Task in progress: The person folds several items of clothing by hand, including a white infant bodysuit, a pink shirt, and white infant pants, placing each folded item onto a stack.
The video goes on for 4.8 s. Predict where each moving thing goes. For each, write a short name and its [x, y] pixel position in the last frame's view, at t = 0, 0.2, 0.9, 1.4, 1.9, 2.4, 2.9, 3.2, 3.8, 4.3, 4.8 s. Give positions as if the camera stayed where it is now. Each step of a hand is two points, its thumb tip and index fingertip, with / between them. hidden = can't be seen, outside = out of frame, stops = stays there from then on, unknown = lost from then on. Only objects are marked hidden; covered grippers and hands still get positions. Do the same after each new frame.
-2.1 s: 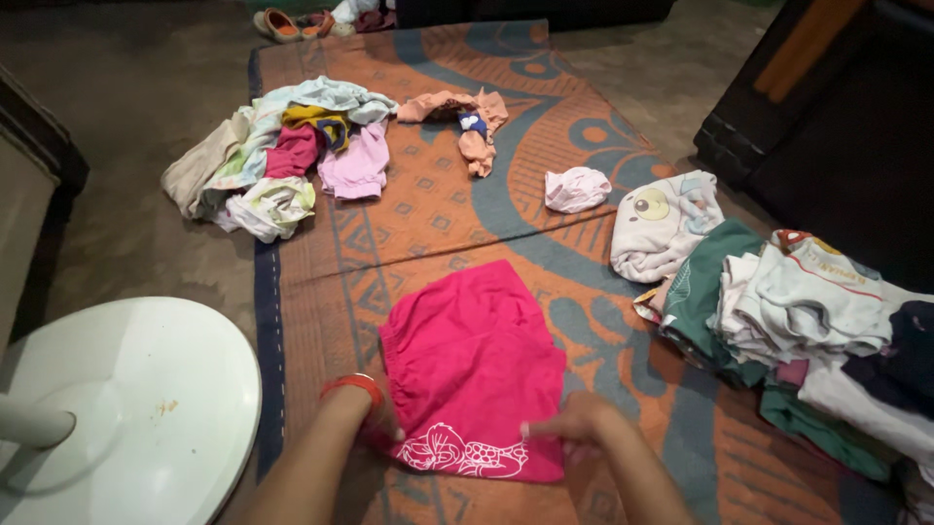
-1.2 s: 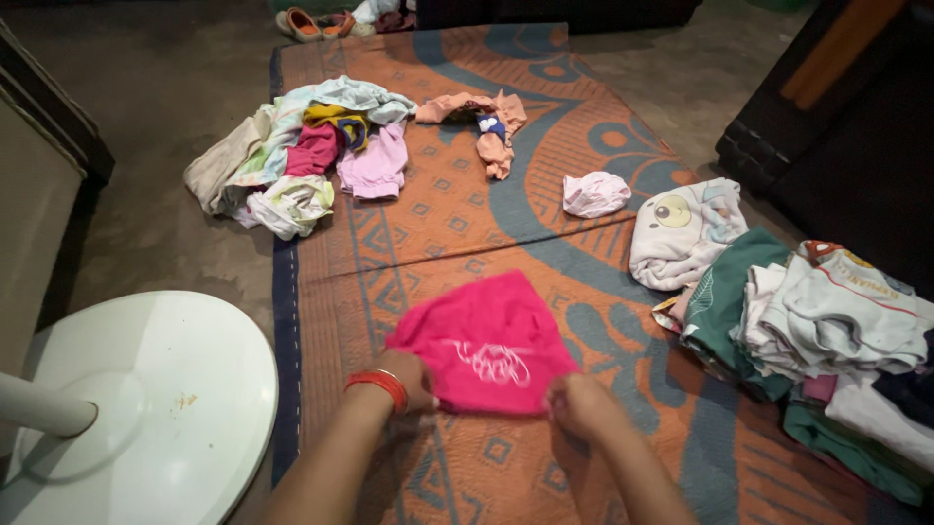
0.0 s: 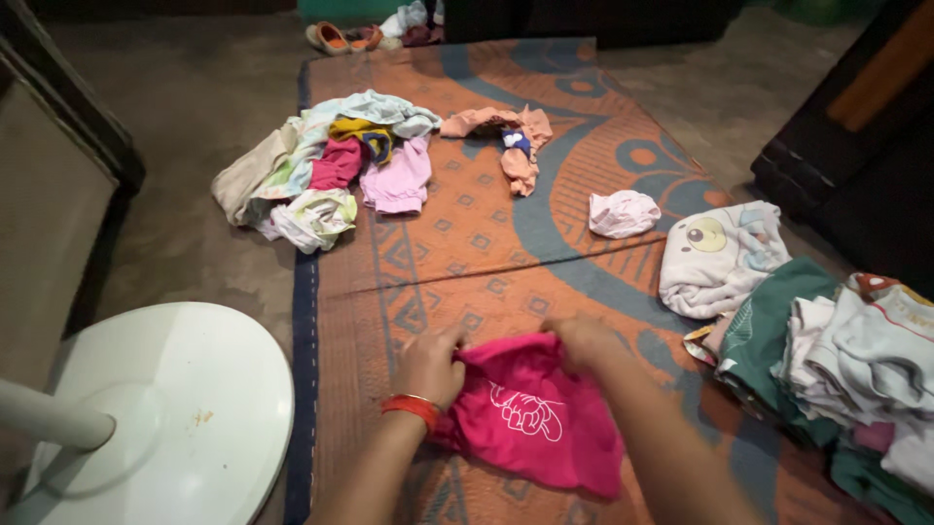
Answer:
hot pink shirt with white print: [528, 408] [543, 382] [532, 384] [533, 387] [569, 398] [554, 402] [576, 400] [576, 381] [540, 355] [535, 353] [883, 381]
left hand: [458, 360]/[464, 340] [459, 358]/[467, 342] [473, 390]/[467, 366] [461, 374]/[441, 352] [491, 435]/[479, 416] [487, 348]/[497, 364] [529, 450]/[529, 372] [514, 438]/[523, 399] [510, 354]/[512, 376] [526, 354]/[522, 337] [809, 321]/[765, 299]
right hand: [575, 371]/[543, 326] [609, 340]/[600, 324] [556, 440]/[582, 390] [606, 424]/[581, 383] [521, 402]/[510, 380] [521, 437]/[522, 395] [610, 380]/[664, 348] [541, 440]/[546, 370] [583, 365]/[555, 351] [627, 363]/[625, 357] outside/[930, 348]

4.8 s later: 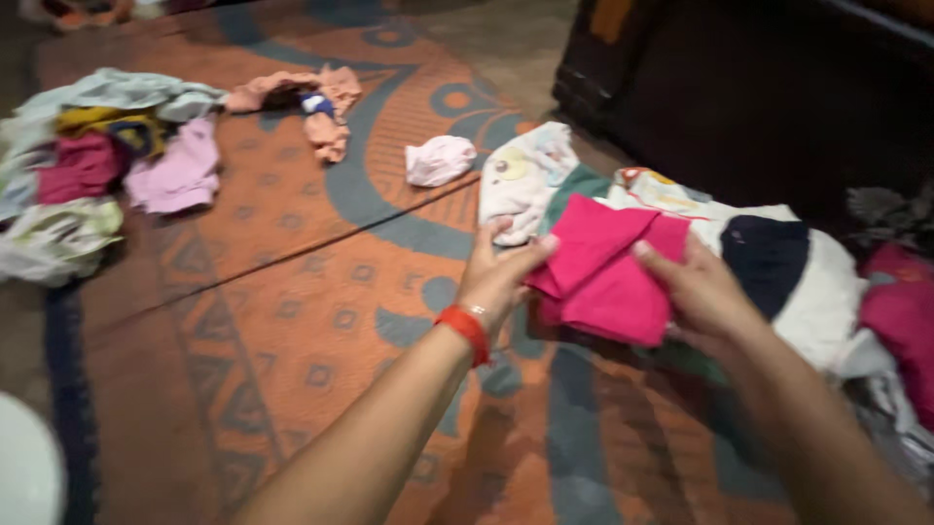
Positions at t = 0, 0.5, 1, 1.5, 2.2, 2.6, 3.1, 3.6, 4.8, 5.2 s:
hot pink shirt with white print: [610, 271] [682, 212] [638, 230] stops
white infant top with yellow-green trim: [61, 238] [61, 238] [61, 238] [61, 238] [72, 223] [136, 247] [329, 374] [338, 362] [330, 340] [267, 342]
left hand: [541, 234]/[522, 223] [642, 229]/[656, 203] [551, 227]/[548, 188] [229, 210]/[193, 161] [113, 276]/[116, 248] [213, 291]/[206, 270] [326, 326]/[308, 310] [266, 343]/[268, 324] [277, 362]/[242, 352] [351, 415]/[320, 402]
right hand: [644, 249]/[643, 235] [670, 226]/[676, 199] [649, 205]/[679, 175] [368, 177]/[398, 150] [171, 252]/[178, 219] [212, 248]/[211, 267] [346, 394]/[342, 365] [405, 374]/[422, 360] [404, 372]/[416, 363] [365, 426]/[343, 422]

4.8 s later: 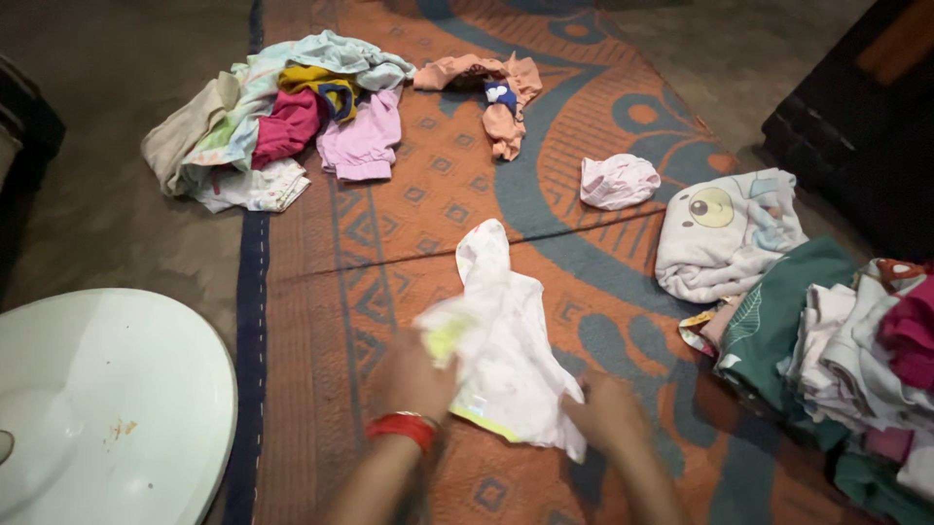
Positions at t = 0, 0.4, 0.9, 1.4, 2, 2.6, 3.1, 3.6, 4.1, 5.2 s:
white infant top with yellow-green trim: [504, 350] [448, 338] [482, 360] [585, 288] [549, 353] [537, 371] [530, 384] [524, 397] [545, 429] [526, 411]
left hand: [454, 361]/[420, 340] [517, 440]/[481, 411] [542, 386]/[553, 386] [449, 324]/[449, 261] [437, 365]/[439, 348] [422, 398]/[414, 388] [485, 392]/[461, 387] [470, 293]/[488, 261] [439, 428]/[438, 394] [519, 470]/[509, 385]
right hand: [564, 402]/[576, 393] [525, 453]/[503, 440] [537, 374]/[534, 334] [696, 334]/[721, 320] [655, 444]/[646, 428] [596, 440]/[593, 434] [584, 372]/[592, 330] [598, 361]/[611, 324] [655, 431]/[645, 401] [619, 406]/[636, 396]

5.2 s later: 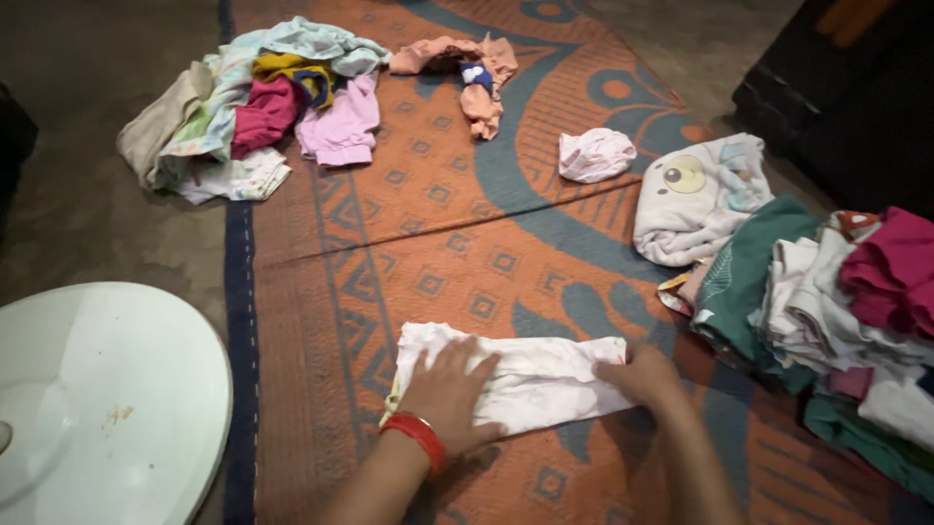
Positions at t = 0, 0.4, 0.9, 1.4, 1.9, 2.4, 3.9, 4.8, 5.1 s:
white infant top with yellow-green trim: [508, 382] [489, 384] [526, 373] [495, 380] [497, 379] [493, 333] [905, 278] stops
left hand: [502, 435]/[489, 356] [485, 395]/[467, 389] [498, 371]/[497, 384] [475, 383]/[483, 363] [475, 369]/[446, 349] [492, 322]/[453, 268] [824, 244]/[842, 193] [311, 175]/[257, 113] [356, 197]/[320, 162]
right hand: [597, 373]/[614, 362] [549, 356]/[560, 364] [574, 335]/[589, 312] [503, 378]/[504, 349] [508, 375]/[537, 360] [545, 336]/[555, 296] outside [417, 173]/[410, 113] [361, 211]/[358, 149]

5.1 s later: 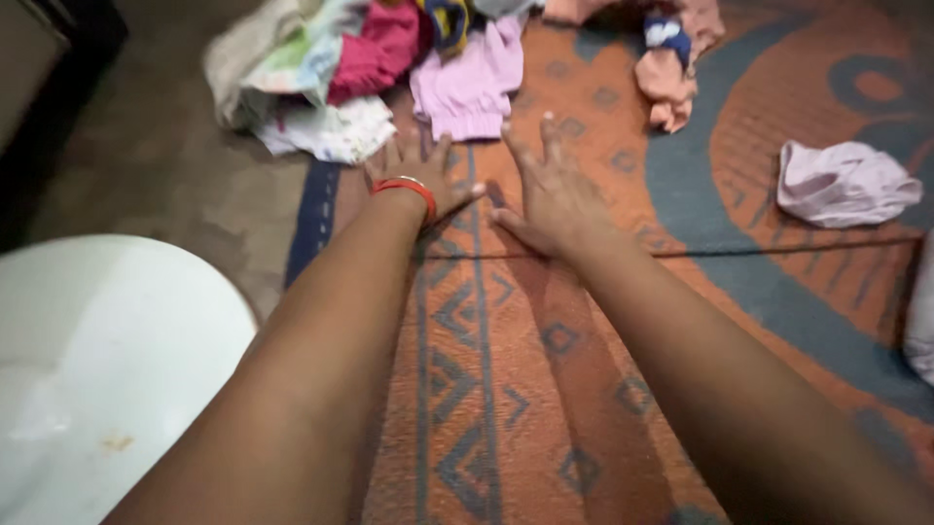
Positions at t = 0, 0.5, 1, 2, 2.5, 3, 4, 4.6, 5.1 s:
light pink shorts with white trim: [470, 83] [481, 77] [472, 137] [623, 456] outside [659, 446] [632, 456] [725, 496] [638, 449]
left hand: [484, 192]/[446, 132] [467, 122]/[474, 107] [557, 217]/[542, 190] outside outside [641, 465]/[591, 359] outside [590, 431]/[583, 381] outside/[520, 487]
right hand: [495, 219]/[514, 128] [535, 154]/[553, 110] [538, 203]/[527, 191] outside outside/[764, 516] outside [757, 523]/[821, 452] outside/[916, 448] outside/[790, 505]

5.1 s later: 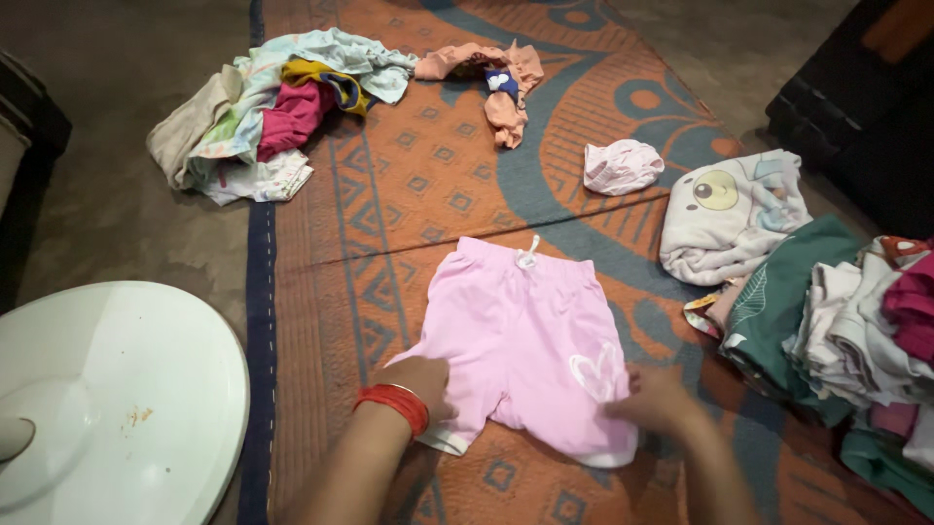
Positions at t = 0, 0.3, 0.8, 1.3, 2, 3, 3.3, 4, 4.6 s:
light pink shorts with white trim: [515, 347] [487, 333] [473, 334] [468, 341] [529, 352] [543, 354] [544, 355] [532, 351] [520, 338]
left hand: [454, 412]/[439, 387] [495, 347]/[479, 366] [412, 361]/[416, 351] [408, 353]/[403, 333] [492, 389]/[487, 384] [473, 367]/[475, 358] [485, 360]/[481, 348] [473, 338]/[465, 301] [449, 368]/[449, 335]
right hand: [599, 410]/[620, 363] [514, 376]/[528, 327] [461, 425]/[443, 390] [484, 398]/[488, 390] [596, 352]/[614, 321] [534, 381]/[541, 358] [536, 368]/[537, 361] [527, 437]/[536, 401] [579, 389]/[581, 373]

